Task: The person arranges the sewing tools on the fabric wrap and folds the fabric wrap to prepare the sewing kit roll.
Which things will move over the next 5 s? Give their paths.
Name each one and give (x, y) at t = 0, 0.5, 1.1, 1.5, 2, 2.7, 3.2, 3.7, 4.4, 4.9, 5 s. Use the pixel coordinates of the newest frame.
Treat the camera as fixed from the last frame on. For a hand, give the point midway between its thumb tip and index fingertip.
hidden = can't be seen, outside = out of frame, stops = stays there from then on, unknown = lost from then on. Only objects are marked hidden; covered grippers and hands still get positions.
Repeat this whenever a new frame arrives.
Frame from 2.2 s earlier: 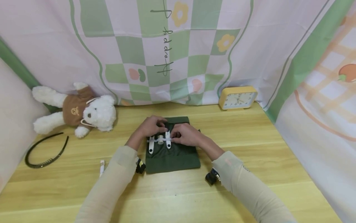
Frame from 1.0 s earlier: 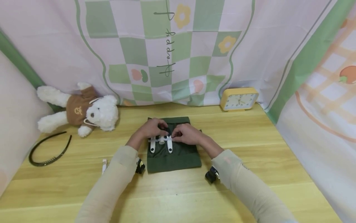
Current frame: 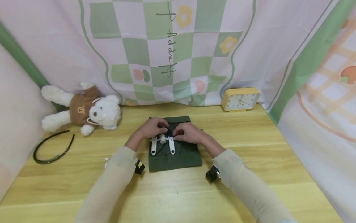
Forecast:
slim pink and white tool: (106, 163) (106, 163) (106, 163) (106, 163) (106, 163) (107, 167) (108, 161) (110, 147) (132, 130) (149, 125) (151, 126)
left hand: (176, 128) (163, 126) (145, 132) (132, 139) (122, 150) (118, 160) (116, 156) (119, 141) (141, 125) (158, 120) (160, 120)
right hand: (181, 137) (186, 137) (189, 137) stops

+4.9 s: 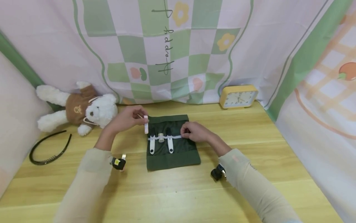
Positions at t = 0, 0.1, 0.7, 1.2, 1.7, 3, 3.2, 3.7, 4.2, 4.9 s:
slim pink and white tool: (146, 125) (148, 125) (156, 124) (162, 123) (168, 122) (176, 131) (177, 134) (177, 136) stops
left hand: (155, 119) (157, 119) (164, 118) (170, 116) (175, 116) (185, 125) (185, 128) (185, 130) (186, 132) (180, 129)

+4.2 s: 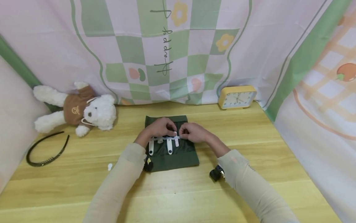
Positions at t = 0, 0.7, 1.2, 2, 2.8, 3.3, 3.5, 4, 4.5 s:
small white needle threader: (110, 167) (110, 167) (110, 167) (110, 167) (110, 167) (110, 165) (112, 163) (111, 156) (116, 143)
left hand: (184, 133) (179, 129) (164, 129) (138, 134) (123, 158) (120, 166) (121, 164) (120, 158) (124, 143)

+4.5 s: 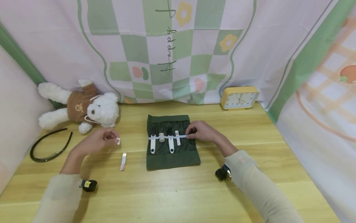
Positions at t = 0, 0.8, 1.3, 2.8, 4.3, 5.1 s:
small white needle threader: (118, 141) (133, 135) (145, 132) (174, 122) (182, 129) (182, 131)
left hand: (126, 141) (141, 134) (154, 130) (183, 121) (190, 128) (190, 130)

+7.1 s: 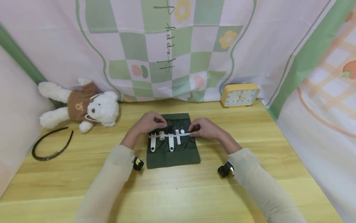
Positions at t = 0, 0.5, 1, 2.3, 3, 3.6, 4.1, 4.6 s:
slim pink tool with shiny metal end: (124, 158) (124, 158) (124, 158) (125, 159) (127, 154) (134, 145) (139, 139) (150, 128)
left hand: (174, 125) (163, 127) (149, 134) (134, 153) (136, 148) (143, 139) (147, 133) (158, 122)

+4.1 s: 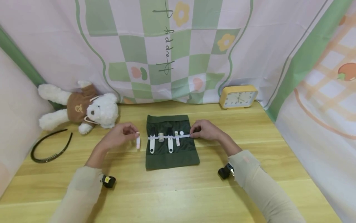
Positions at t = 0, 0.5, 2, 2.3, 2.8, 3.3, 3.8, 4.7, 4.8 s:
slim pink tool with shiny metal end: (138, 141) (149, 130) (180, 119) (183, 123) (187, 127) (188, 130) (188, 133) (189, 137) (189, 137)
left hand: (146, 134) (157, 123) (186, 113) (189, 117) (193, 121) (195, 121) (195, 127) (196, 130) (196, 130)

